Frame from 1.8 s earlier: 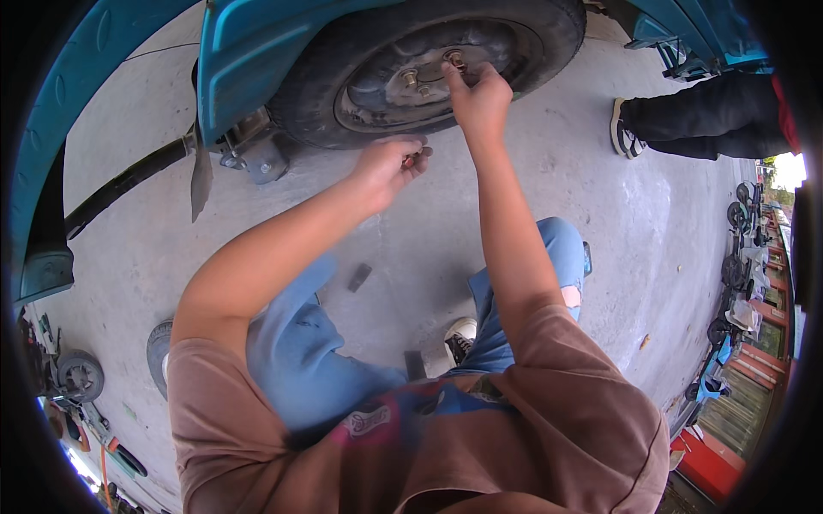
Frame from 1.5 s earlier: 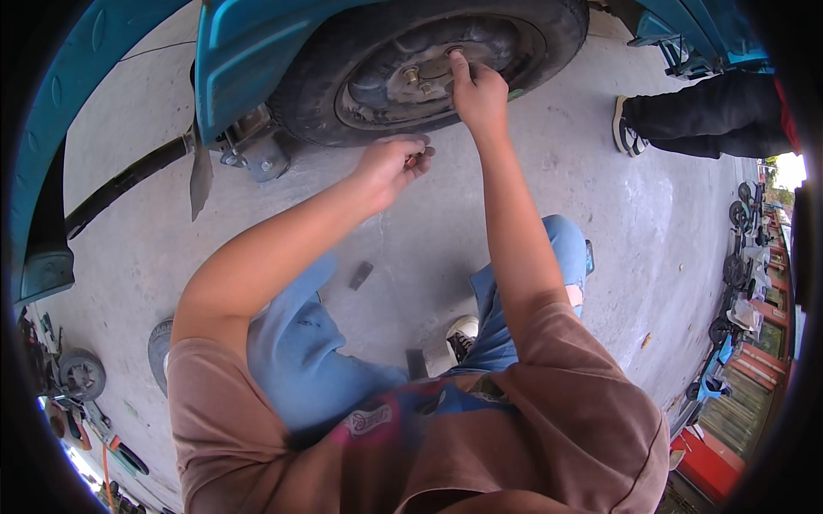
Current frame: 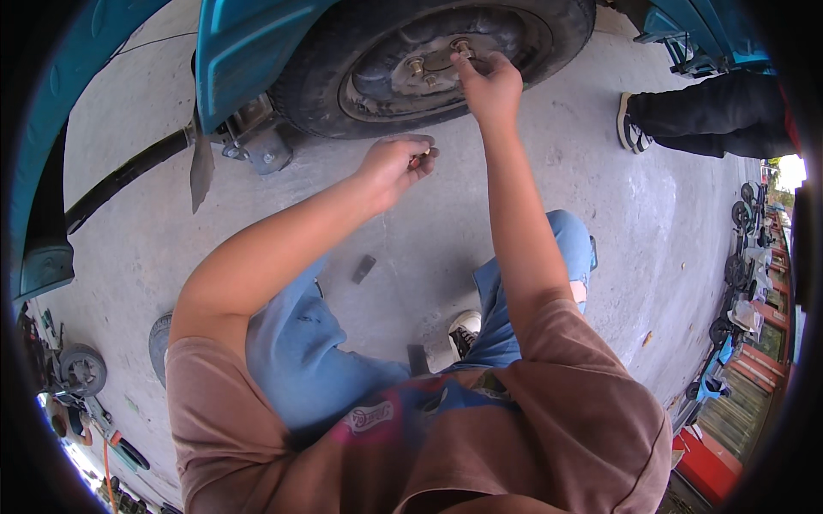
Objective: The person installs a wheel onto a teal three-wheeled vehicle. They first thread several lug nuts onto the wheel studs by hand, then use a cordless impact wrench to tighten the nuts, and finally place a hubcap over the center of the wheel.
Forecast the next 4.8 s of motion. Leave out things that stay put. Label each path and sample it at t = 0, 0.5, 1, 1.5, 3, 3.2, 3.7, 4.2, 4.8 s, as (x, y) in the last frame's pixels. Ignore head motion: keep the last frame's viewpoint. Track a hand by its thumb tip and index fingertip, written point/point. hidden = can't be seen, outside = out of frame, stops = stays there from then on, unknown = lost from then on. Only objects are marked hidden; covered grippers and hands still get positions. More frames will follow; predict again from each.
left hand: (427, 146)/(433, 144) (426, 148)/(433, 146) (422, 153)/(429, 152) (420, 156)/(427, 154) (416, 155)/(423, 155) (411, 152)/(418, 153) (423, 103)/(428, 103) stops

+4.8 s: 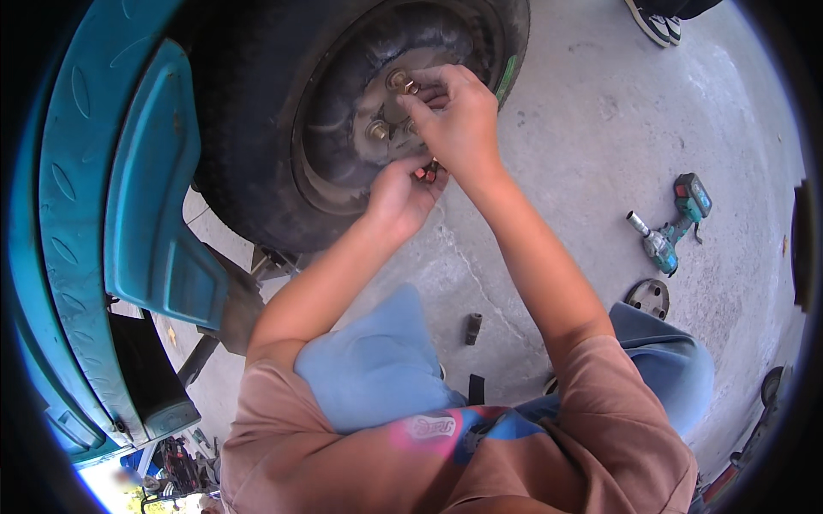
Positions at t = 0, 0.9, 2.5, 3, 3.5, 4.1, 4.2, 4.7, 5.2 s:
metal lug nut: (423, 173) (429, 170) (418, 171) (406, 165) (424, 127) hidden hidden hidden hidden
left hand: (428, 154)/(431, 152) (434, 149)/(439, 148) (412, 140)/(425, 142) (383, 119)/(411, 120) (400, 90)/(428, 83) (396, 84)/(426, 74) stops

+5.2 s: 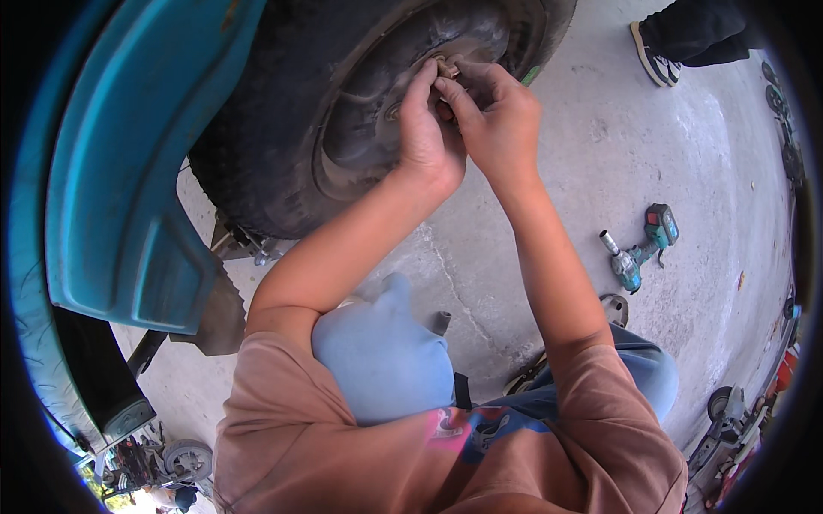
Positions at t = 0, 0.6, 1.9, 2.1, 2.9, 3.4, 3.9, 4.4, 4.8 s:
metal lug nut: hidden hidden hidden hidden hidden (461, 126) (463, 119) (479, 95) (467, 85)
metal lug nut: hidden hidden hidden hidden hidden hidden (444, 152) (451, 167) (439, 159)
left hand: (424, 65)/(459, 64) (428, 70)/(456, 68) (449, 117)/(459, 125) (453, 122)/(462, 132) (457, 129)/(462, 134) (453, 122)/(458, 124) (449, 117)/(461, 122) (456, 136)/(467, 139) (446, 144)/(452, 134)
right hand: (445, 84)/(459, 72) (446, 85)/(460, 71) (441, 73)/(465, 82) (446, 67)/(465, 83) (440, 69)/(458, 84) (456, 59)/(454, 74) (475, 140)/(474, 114) (476, 107)/(486, 90) (465, 93)/(475, 79)

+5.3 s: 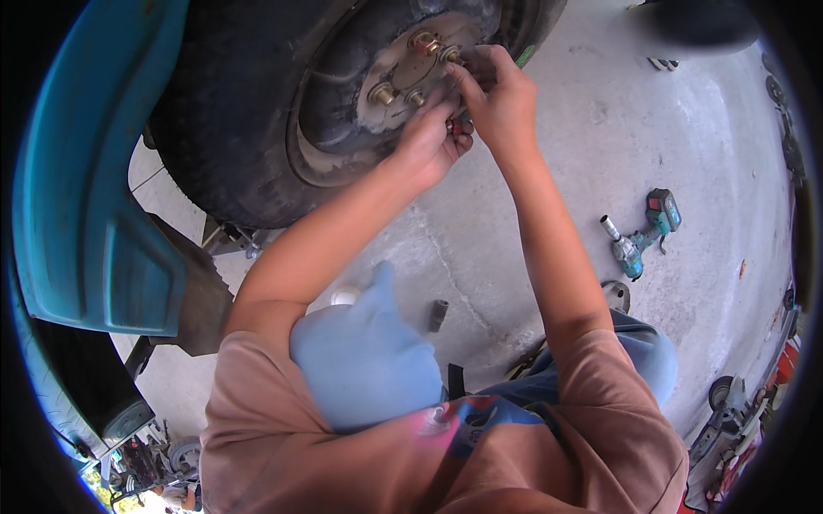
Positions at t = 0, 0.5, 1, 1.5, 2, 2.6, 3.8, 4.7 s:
metal lug nut: hidden hidden hidden hidden (457, 123) (456, 118) (422, 103) (423, 101)
metal lug nut: (454, 127) (454, 124) (454, 121) (453, 118) (440, 128) (428, 143) (419, 144) (415, 148)
left hand: (459, 99)/(461, 77) (454, 92)/(461, 74) (451, 93)/(459, 75) (455, 95)/(460, 74) (451, 104)/(470, 92) (439, 122)/(455, 103) (405, 102)/(435, 105) (416, 110)/(427, 121)
right hand: (452, 69)/(470, 53) (449, 67)/(471, 61) (459, 58)/(470, 69) (463, 48)/(460, 70) (468, 130)/(465, 108) (456, 131)/(455, 111) (421, 114)/(435, 101) (423, 109)/(433, 104)

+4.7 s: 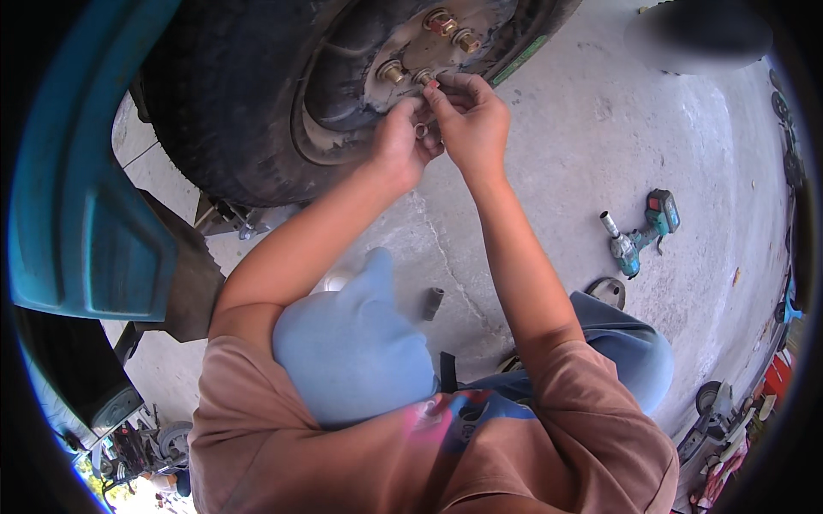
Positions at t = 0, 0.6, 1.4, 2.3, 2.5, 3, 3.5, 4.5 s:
metal lug nut: (420, 131) (415, 136) (416, 136) (425, 133) (437, 131) (419, 93) (402, 78) (401, 78)
left hand: (423, 93)/(434, 104) (426, 113)/(434, 113) (421, 110)/(432, 109) (425, 104)/(446, 103) (427, 103)/(448, 102) (428, 102)/(449, 103) (429, 99)/(453, 94) (429, 95)/(454, 84)
right hand: (431, 91)/(442, 87) (436, 82)/(434, 100) (447, 66)/(440, 99) (436, 144)/(433, 123) (443, 139)/(440, 118) (416, 107)/(429, 83) (399, 86)/(416, 74) (395, 75)/(421, 71)

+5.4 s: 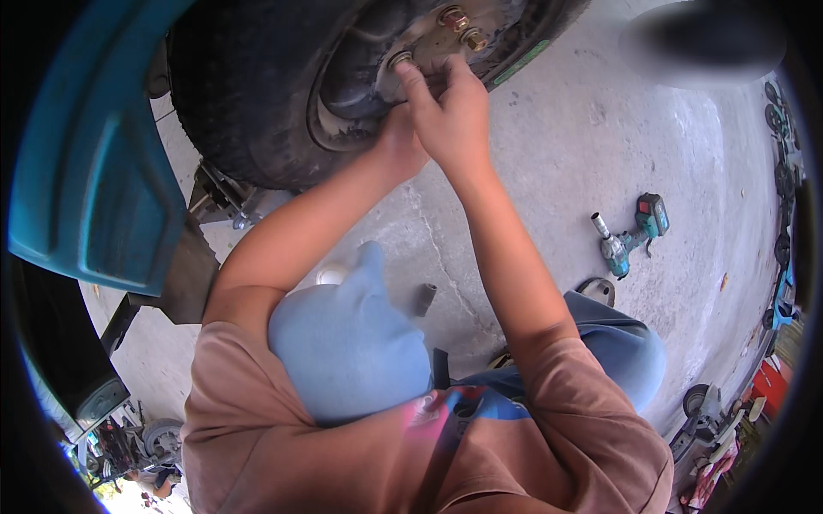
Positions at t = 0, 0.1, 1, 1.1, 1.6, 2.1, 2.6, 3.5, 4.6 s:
teal cordless impact wrench: (630, 239) (630, 239) (630, 239) (630, 239) (630, 239) (630, 244) (670, 244) (663, 289) (651, 292)
left hand: (428, 84)/(443, 94) (422, 87)/(432, 98) (406, 101)/(426, 102) (416, 97)/(438, 97) (399, 93)/(416, 94) (444, 103)/(450, 113) (590, 195)/(565, 164) (629, 263)/(633, 217) (624, 157)/(620, 158)
right hand: (417, 61)/(422, 74) (413, 65)/(417, 76) (406, 113)/(405, 122) (434, 169)/(435, 165) (641, 246)/(634, 226) (615, 242)/(609, 226) (631, 245)/(631, 220) (624, 290)/(614, 256) (597, 280)/(596, 264)

